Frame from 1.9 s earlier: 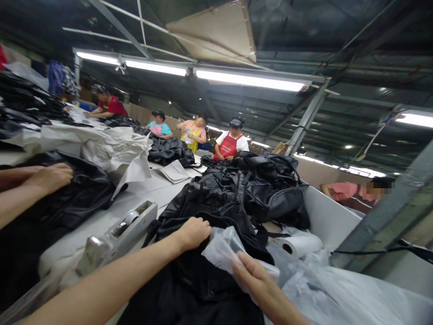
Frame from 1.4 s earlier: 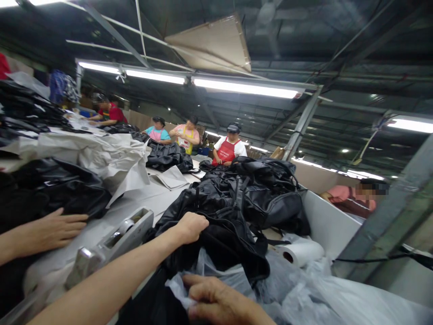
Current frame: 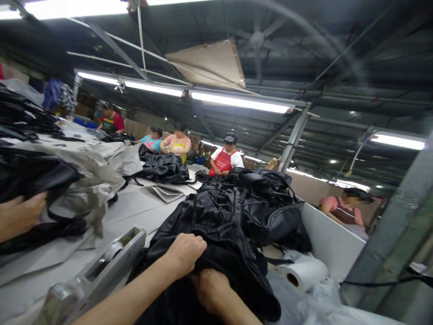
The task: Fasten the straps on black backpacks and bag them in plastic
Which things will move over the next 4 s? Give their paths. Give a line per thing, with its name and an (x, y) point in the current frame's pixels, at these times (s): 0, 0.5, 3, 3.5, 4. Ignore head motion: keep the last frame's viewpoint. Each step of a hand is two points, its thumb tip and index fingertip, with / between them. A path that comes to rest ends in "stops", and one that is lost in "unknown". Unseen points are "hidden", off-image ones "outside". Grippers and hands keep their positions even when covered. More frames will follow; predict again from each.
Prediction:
black backpack: (206, 248) (204, 264) (205, 294) (202, 315) (211, 300)
large translucent plastic sack: (359, 316) (359, 316) hidden outside outside
left hand: (191, 254)/(199, 256) (184, 297)/(190, 295) outside outside outside/(159, 312)

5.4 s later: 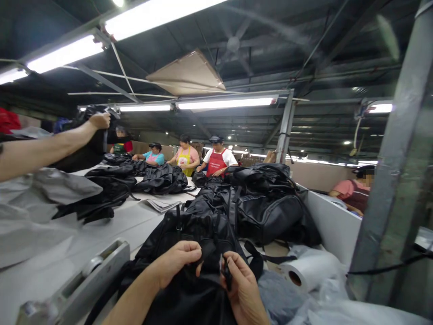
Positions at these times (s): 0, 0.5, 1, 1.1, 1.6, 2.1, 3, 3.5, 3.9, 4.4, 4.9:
black backpack: (193, 266) (193, 277) (189, 274) (189, 275) (194, 272) (196, 273) (192, 275) (190, 272) (186, 268) stops
short black buckle strap: (226, 272) (214, 280) (205, 280) (205, 280) (191, 284) (191, 283) (202, 278) (210, 278) (202, 284) (203, 306) (203, 274)
left hand: (207, 249)/(200, 260) (212, 274)/(205, 288) (201, 290)/(214, 271) (203, 284)/(209, 279) (178, 280)/(178, 282) (180, 278)/(179, 281) (206, 296)/(206, 301) (212, 297)/(213, 309) (209, 297)/(209, 301) (210, 324)/outside (204, 280)/(209, 288)
right hand: (228, 258)/(225, 256) (215, 267)/(213, 272) (206, 274)/(210, 282) (205, 273)/(209, 283) (201, 286)/(206, 286) (201, 288)/(208, 287) (208, 277)/(208, 285) (211, 272)/(206, 273) (202, 285)/(195, 295) unknown

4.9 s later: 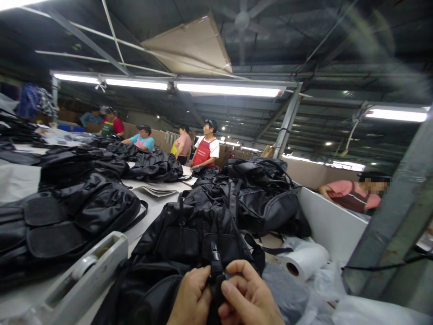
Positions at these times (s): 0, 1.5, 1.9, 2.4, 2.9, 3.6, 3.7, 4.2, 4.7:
left hand: (219, 283)/(224, 290) (214, 277)/(224, 274) (217, 277)/(224, 282) (215, 272)/(217, 284) (215, 275)/(216, 281) (213, 278)/(217, 261) (213, 288)/(220, 260) (212, 288)/(219, 272) (211, 281)/(218, 275)

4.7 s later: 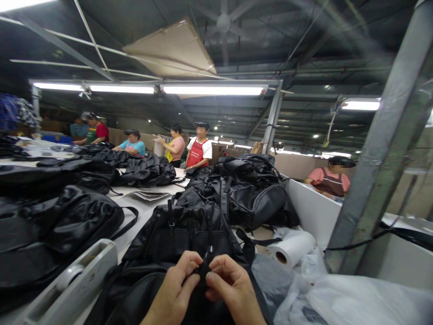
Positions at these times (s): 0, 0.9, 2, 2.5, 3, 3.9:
black backpack: (187, 266) (189, 270) (190, 272) (189, 270) (190, 277) (190, 275)
short black buckle strap: (205, 267) (209, 286) (211, 283) (180, 246) (185, 266) (186, 283)
left hand: (197, 276)/(204, 269) (197, 293)/(211, 290) (204, 296)/(210, 278) (186, 250)/(187, 254) (189, 267)/(184, 269) (193, 272)/(191, 281)
right hand: (205, 273)/(210, 274) (215, 295)/(214, 293) (228, 274)/(223, 280) (219, 276)/(211, 281) (216, 299)/(209, 297) (216, 320)/(206, 313)

